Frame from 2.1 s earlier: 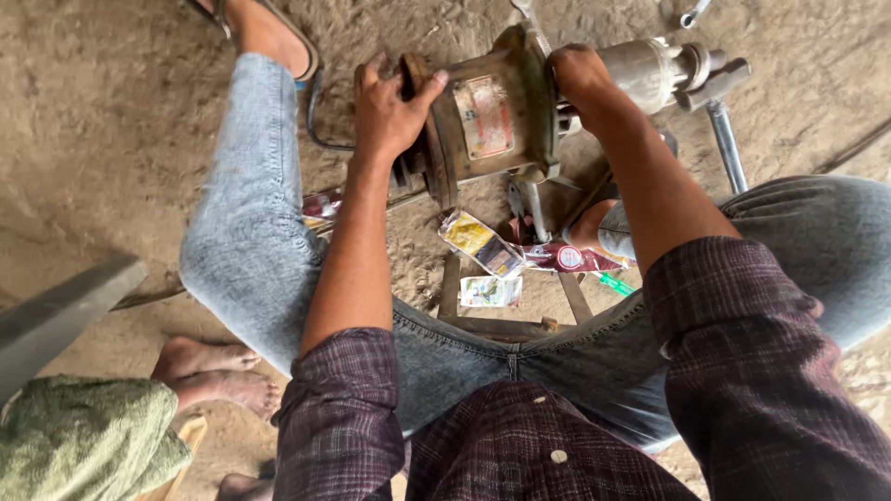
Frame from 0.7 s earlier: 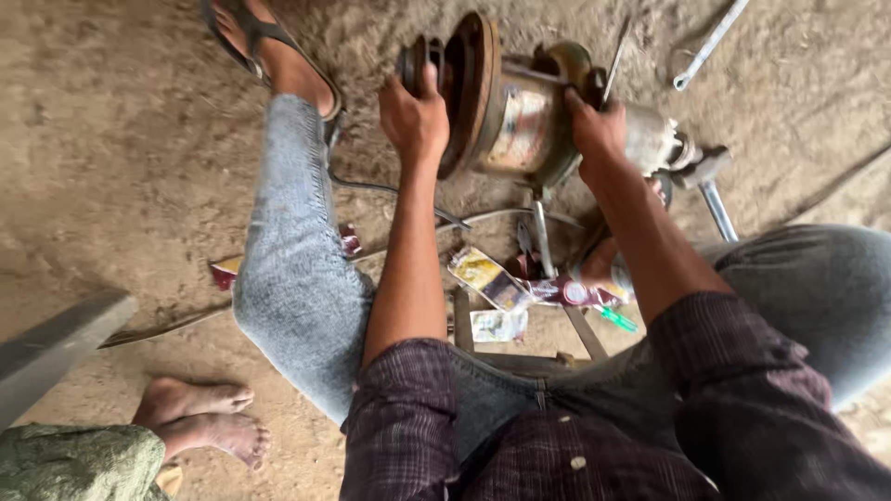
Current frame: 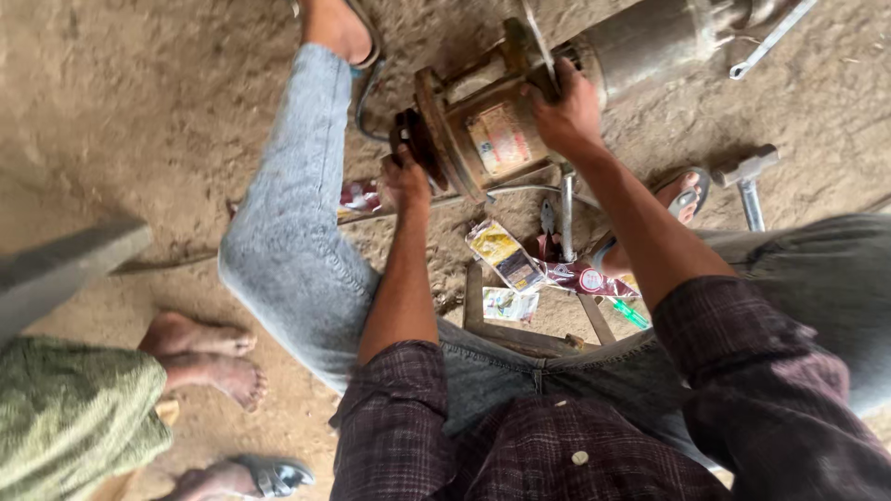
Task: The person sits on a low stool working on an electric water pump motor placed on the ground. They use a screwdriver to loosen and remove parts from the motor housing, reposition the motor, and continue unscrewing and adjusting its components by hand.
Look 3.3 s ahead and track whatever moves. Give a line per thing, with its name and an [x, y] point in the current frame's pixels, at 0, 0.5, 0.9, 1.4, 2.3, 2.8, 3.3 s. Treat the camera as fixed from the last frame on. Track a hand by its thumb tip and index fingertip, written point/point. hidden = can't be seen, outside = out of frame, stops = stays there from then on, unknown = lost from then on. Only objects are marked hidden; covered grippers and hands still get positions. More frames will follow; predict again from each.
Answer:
electric water pump motor: [536, 100] [545, 113] [561, 128] [572, 124] [577, 144] [575, 165] [575, 174]
steel open-end wrench: [540, 45] [549, 103] [575, 123] [601, 121] [603, 150] [596, 167] hidden
left hand: [400, 137]/[395, 148] [420, 115]/[418, 161] [429, 143]/[408, 184] [450, 143]/[413, 172] [462, 155]/[424, 142] [434, 158]/[419, 148] [467, 145]/[461, 123]
right hand: [523, 86]/[538, 71] [537, 142]/[555, 137] [565, 174]/[577, 165] [588, 168]/[596, 161] [584, 199]/[590, 176] [610, 229]/[605, 204] [601, 170]/[589, 148]

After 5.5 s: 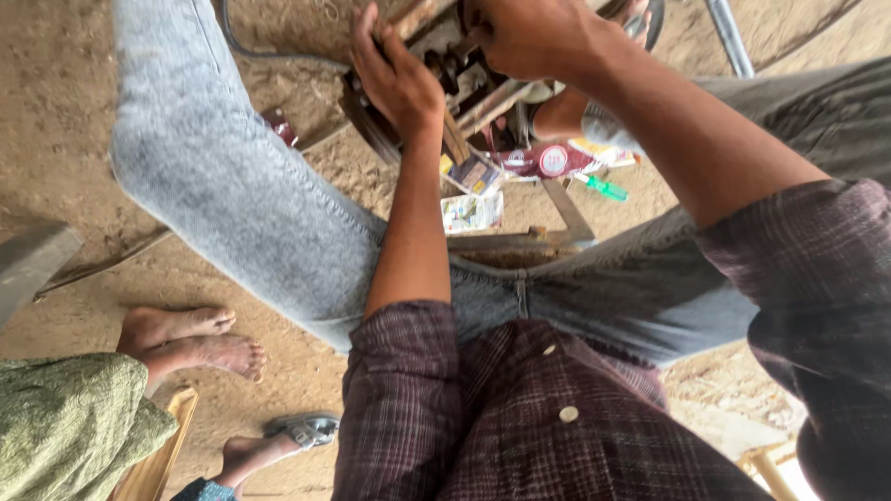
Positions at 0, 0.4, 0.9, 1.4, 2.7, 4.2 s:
electric water pump motor: [480, 72] [456, 69] [468, 65] [501, 59] [500, 65] [502, 51]
steel open-end wrench: [466, 45] [466, 61] [465, 45] [465, 30] [464, 40] [474, 22]
left hand: [383, 31]/[372, 7] [364, 34]/[360, 9] [363, 53]/[360, 27] [383, 35]/[374, 12] [390, 33]/[381, 8] [396, 31]/[386, 7]
right hand: [480, 36]/[469, 14] [473, 62]/[478, 57] unknown

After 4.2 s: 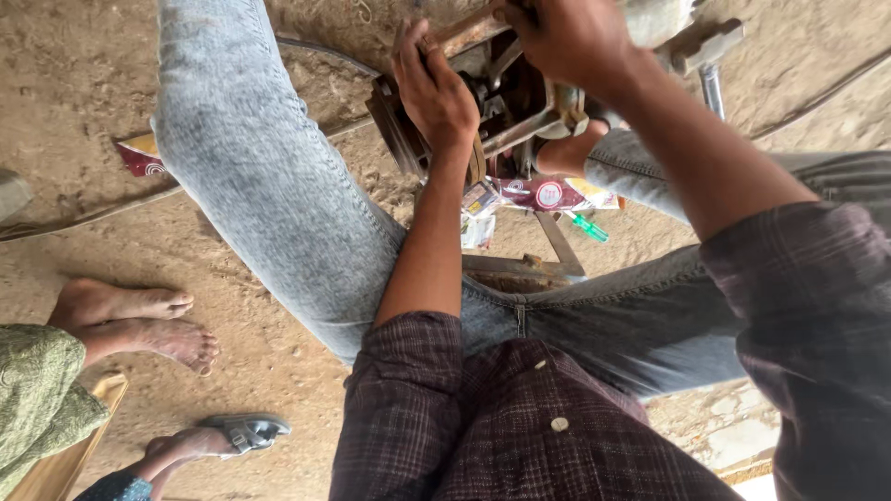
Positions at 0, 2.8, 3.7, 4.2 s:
electric water pump motor: [526, 86] [510, 100] [515, 100] [530, 92]
steel open-end wrench: [508, 56] [510, 80] [484, 79] hidden
right hand: [508, 18]/[514, 9] [523, 46]/[529, 44] [467, 2]/[478, 8] unknown

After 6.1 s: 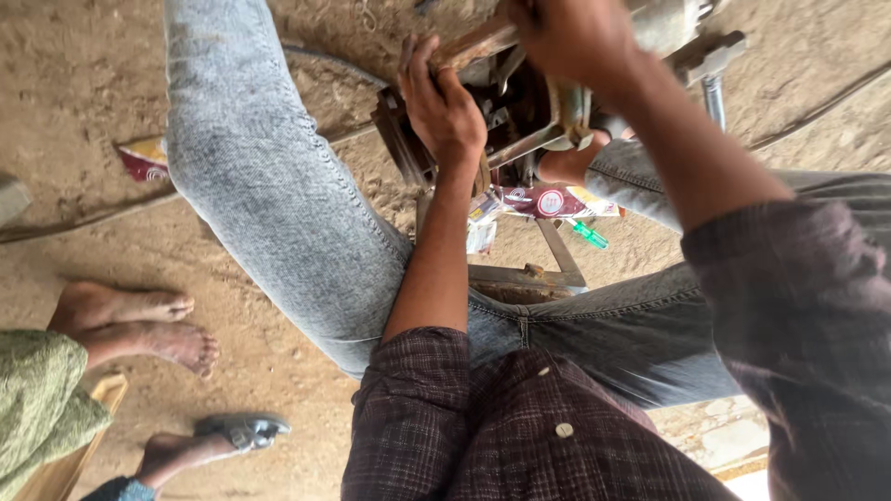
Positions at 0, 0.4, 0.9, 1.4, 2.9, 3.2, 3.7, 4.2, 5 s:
electric water pump motor: [536, 95] [536, 66] [518, 111] [524, 108] [498, 107] [500, 58] [504, 82] [485, 112] [521, 83]
steel open-end wrench: [511, 63] [500, 100] [479, 95] hidden hidden hidden hidden [464, 83] [498, 111]
left hand: [438, 69]/[433, 38] [430, 63]/[429, 37] [424, 74]/[422, 49] [418, 67]/[417, 40] [408, 59]/[409, 36] [403, 63]/[405, 37] [387, 79]/[390, 52] [395, 77]/[397, 45] [423, 61]/[419, 34]
right hand: [515, 18]/[522, 15] [504, 82]/[514, 85] [438, 34]/[452, 28] unknown

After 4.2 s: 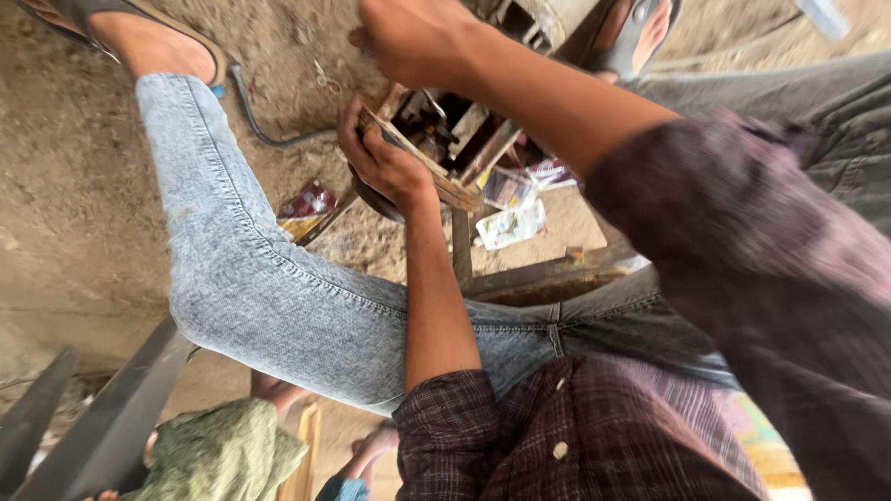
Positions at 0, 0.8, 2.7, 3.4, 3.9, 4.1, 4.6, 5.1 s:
electric water pump motor: [466, 114] [486, 70] [506, 56] [502, 45] [494, 91] [492, 69] [508, 67] [493, 72]
steel open-end wrench: [432, 100] [459, 125] [452, 45] [469, 110] [452, 95] [466, 53] [467, 48] [473, 97]
left hand: [368, 130]/[358, 100] [385, 102]/[371, 80] [398, 92]/[386, 64] [392, 87]/[378, 64] [394, 93]/[381, 72] [402, 93]/[391, 70] [396, 97]/[381, 71] [392, 85]/[381, 64]
right hand: [354, 44]/[376, 38] [471, 138]/[498, 130] outside [483, 106]/[499, 107] [412, 39]/[423, 37] [412, 5]/outside [442, 10]/outside [468, 77]/[479, 82]

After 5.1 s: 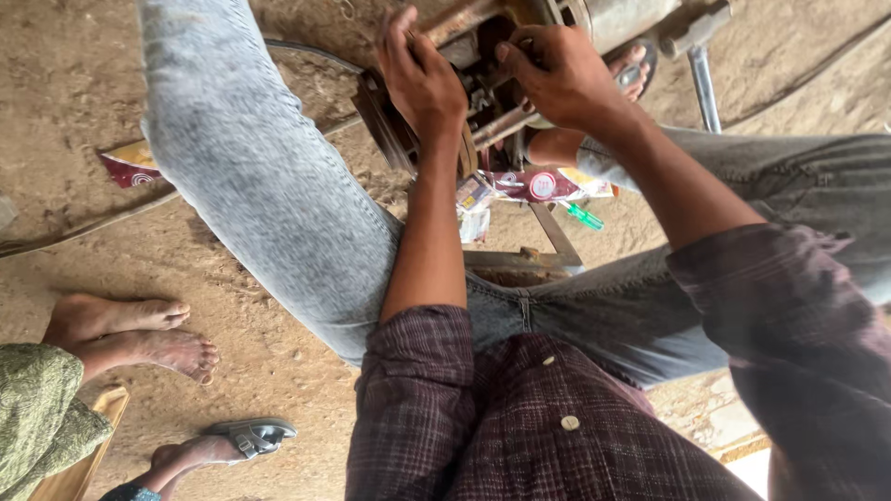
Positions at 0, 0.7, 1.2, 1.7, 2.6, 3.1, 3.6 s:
electric water pump motor: [508, 70] [522, 53] [530, 77] [507, 72] [528, 69] [506, 76] [511, 69]
right hand: [505, 53]/[506, 66] [478, 24]/[493, 37] unknown

